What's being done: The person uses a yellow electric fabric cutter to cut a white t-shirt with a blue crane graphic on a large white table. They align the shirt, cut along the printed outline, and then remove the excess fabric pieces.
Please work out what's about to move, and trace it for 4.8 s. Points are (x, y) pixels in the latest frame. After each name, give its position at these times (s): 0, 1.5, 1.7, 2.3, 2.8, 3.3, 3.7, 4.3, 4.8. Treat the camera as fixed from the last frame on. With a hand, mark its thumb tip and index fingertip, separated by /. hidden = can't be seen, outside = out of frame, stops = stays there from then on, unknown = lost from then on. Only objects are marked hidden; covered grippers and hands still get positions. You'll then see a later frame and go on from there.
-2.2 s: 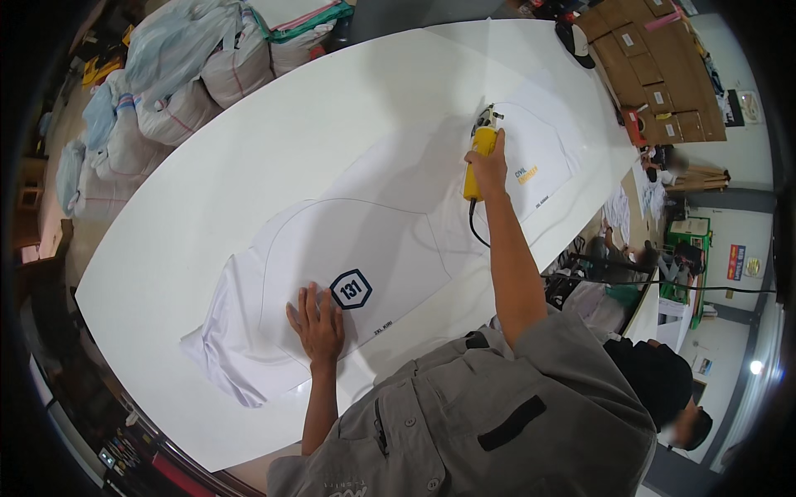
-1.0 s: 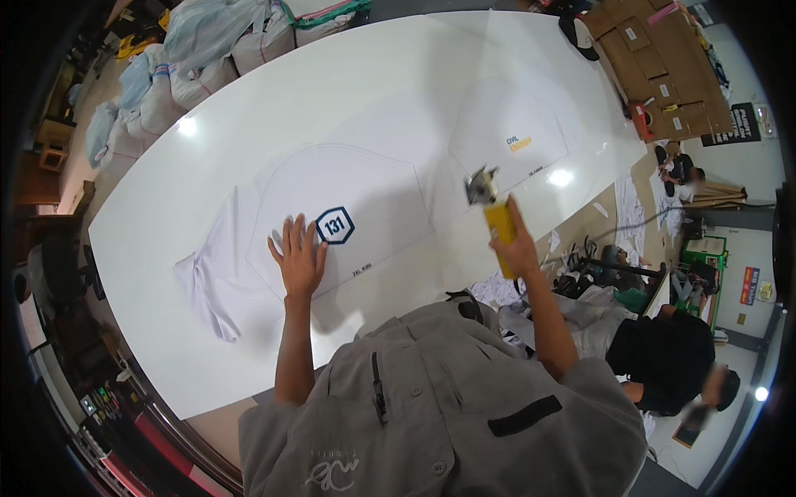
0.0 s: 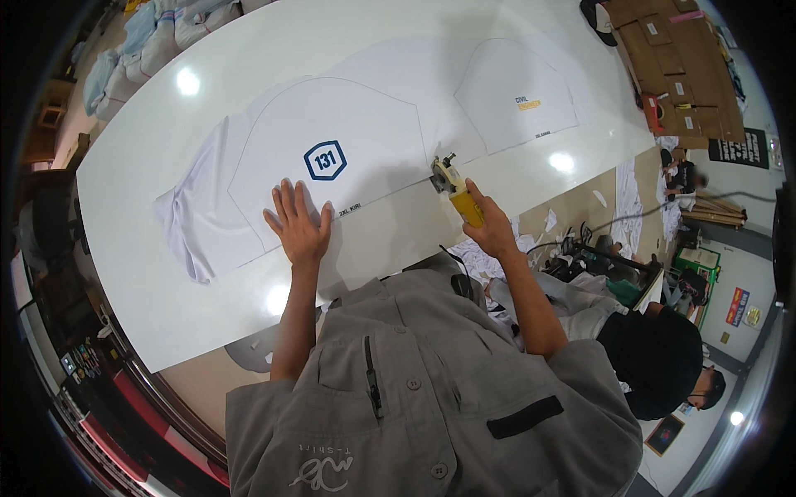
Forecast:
yellow electric fabric cutter: (460, 195) (441, 136) (437, 118) (453, 119) (438, 106) (410, 91) (386, 78) (354, 68) (329, 64)
right hand: (468, 225)/(471, 179) (444, 168)/(456, 117) (440, 147)/(448, 98) (474, 139)/(454, 99) (465, 122)/(436, 87) (438, 108)/(405, 73) (418, 91)/(380, 60) (388, 73)/(342, 52) (363, 61)/(314, 53)

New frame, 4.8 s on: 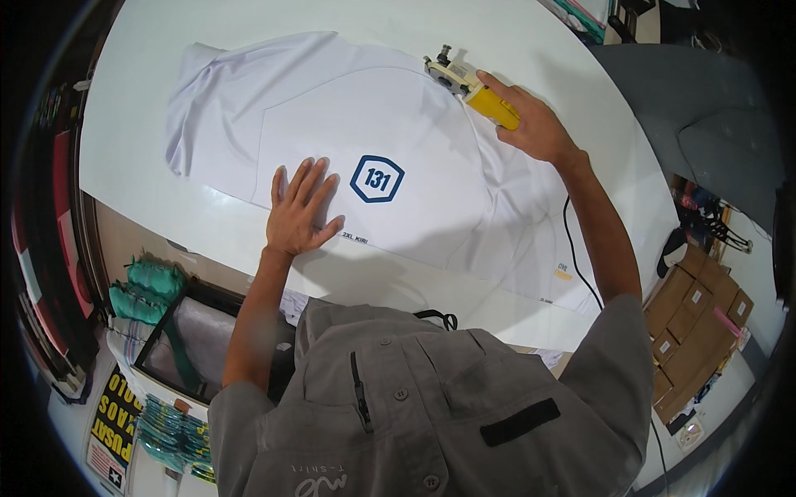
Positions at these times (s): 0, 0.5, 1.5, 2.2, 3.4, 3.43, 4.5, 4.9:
yellow electric fabric cutter: (479, 96) (450, 72) (504, 82) (511, 321) (378, 260) (378, 257) (393, 219) (389, 205)
white fabric panel with 131 logo: (377, 164) (379, 167) (381, 163) (385, 160) (480, 122) (479, 123) (473, 127) (472, 125)
left hand: (339, 217)/(333, 175) (342, 220)/(337, 180) (344, 217)/(341, 176) (472, 242)/(500, 206) (276, 200)/(260, 158) stops
right hand: (506, 127)/(480, 71) (492, 92)/(445, 47) (531, 121)/(517, 51) (493, 344)/(536, 319) (368, 289)/(400, 258) (368, 287)/(401, 256) (381, 255)/(420, 213) (382, 243)/(414, 196)

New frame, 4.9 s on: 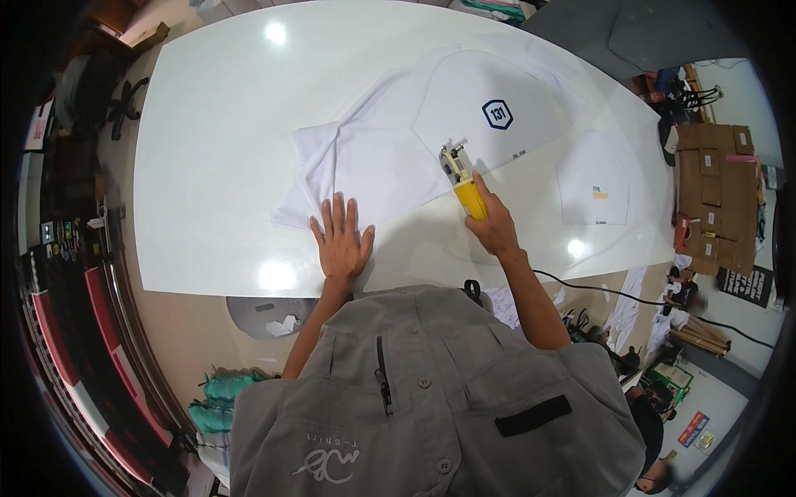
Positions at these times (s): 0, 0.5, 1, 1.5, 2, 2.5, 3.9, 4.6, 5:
yellow electric fabric cutter: (464, 186) (439, 154) (445, 180) (418, 172) (417, 149) (429, 126) (450, 74) (478, 90) (557, 223)
left hand: (370, 229)/(350, 200) (371, 229)/(352, 202) (350, 203)/(340, 172) (343, 210)/(337, 174) (344, 214)/(337, 176) unknown
right hand: (471, 218)/(478, 171) (447, 184)/(453, 135) (446, 214)/(460, 166) (406, 198)/(443, 160) (402, 174)/(442, 142) (415, 150)/(454, 118) (431, 84)/(476, 71) (464, 105)/(502, 97) (544, 234)/(569, 224)

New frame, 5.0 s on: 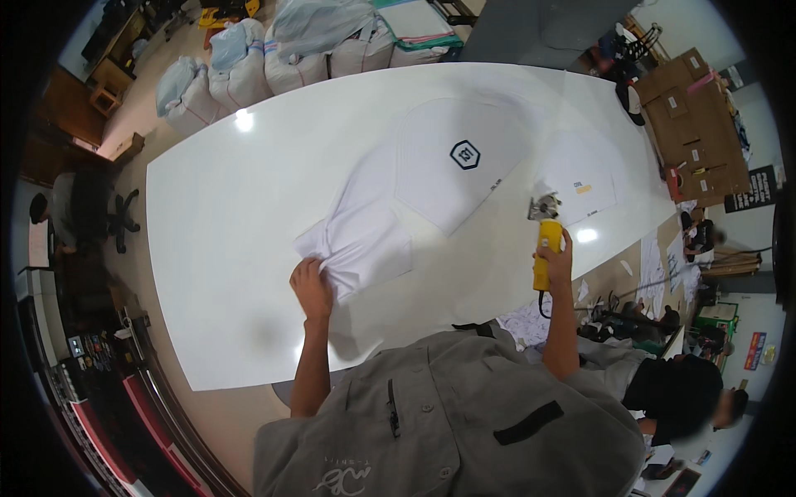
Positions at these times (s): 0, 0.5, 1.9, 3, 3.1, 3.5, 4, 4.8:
yellow electric fabric cutter: (547, 234) (625, 206) (643, 187) stops
white fabric panel with 131 logo: (456, 153) (456, 153) (456, 153) (585, 277) (581, 277) (622, 293) hidden hidden
wide white fabric offcut: (358, 239) (328, 300) hidden hidden hidden hidden hidden hidden
narrow white fabric offcut: (505, 96) (505, 96) (588, 134) hidden hidden hidden hidden hidden
left hand: (323, 275)/(322, 262) (350, 357)/(338, 355) (427, 269)/(403, 264) (569, 313)/(573, 308) (572, 315)/(577, 308) (549, 267)/(546, 233) (543, 259)/(539, 222) (547, 238)/(545, 203)
right hand: (538, 248)/(559, 229) (615, 211)/(624, 214) (599, 159)/(597, 155) (577, 300)/(568, 296) (570, 301)/(564, 298) (616, 279)/(615, 279) (602, 287)/(601, 286) (485, 449)/(475, 443)

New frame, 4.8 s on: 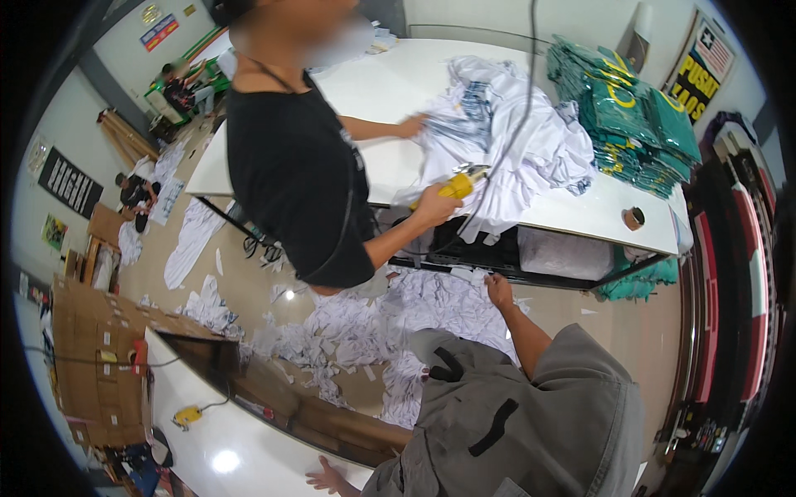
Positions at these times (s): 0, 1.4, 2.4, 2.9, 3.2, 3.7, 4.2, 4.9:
white fabric with blue crane graphic: (504, 168) (526, 138) (476, 221) (447, 273) (394, 373) outside outside (362, 496)
left hand: (318, 458)/(306, 475) (421, 267)/(416, 271) (430, 298)/(427, 294) (431, 382)/(419, 371) (421, 493)/(409, 487) unknown
right hand: (483, 275)/(487, 283) (519, 125)/(513, 136) (517, 181)/(515, 191) (469, 189)/(473, 194) (418, 246)/(404, 250) (152, 485)/outside (303, 471)/(309, 467) (302, 431)/(293, 427)

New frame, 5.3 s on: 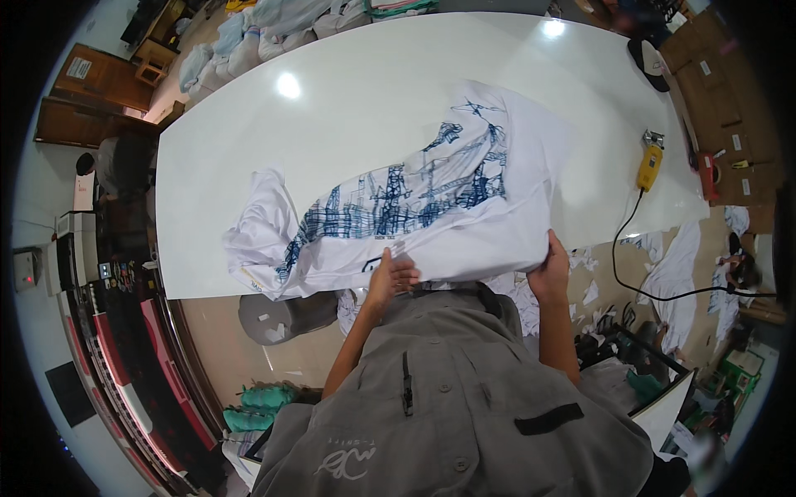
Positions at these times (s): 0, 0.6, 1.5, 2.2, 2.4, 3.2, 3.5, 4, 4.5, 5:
white fabric with blue crane graphic: (410, 205) (409, 209) (346, 154) (246, 107) (321, 109) (334, 177) (328, 180) (312, 168) (141, 99) (322, 112)
left hand: (384, 248)/(408, 261) (360, 239)/(375, 235) (160, 191)/(172, 173) (116, 232)/(116, 217) (223, 205)/(235, 188) (288, 292)/(300, 275) (275, 288)/(290, 266) (214, 260)/(219, 248) (49, 205)/(48, 200) (244, 239)/(253, 232)
right hand: (550, 230)/(534, 220) (536, 238)/(546, 240) outside (615, 33)/(571, 2) (459, 114)/(433, 95) (499, 197)/(483, 194) (475, 208)/(442, 211) (523, 122)/(494, 113) unknown

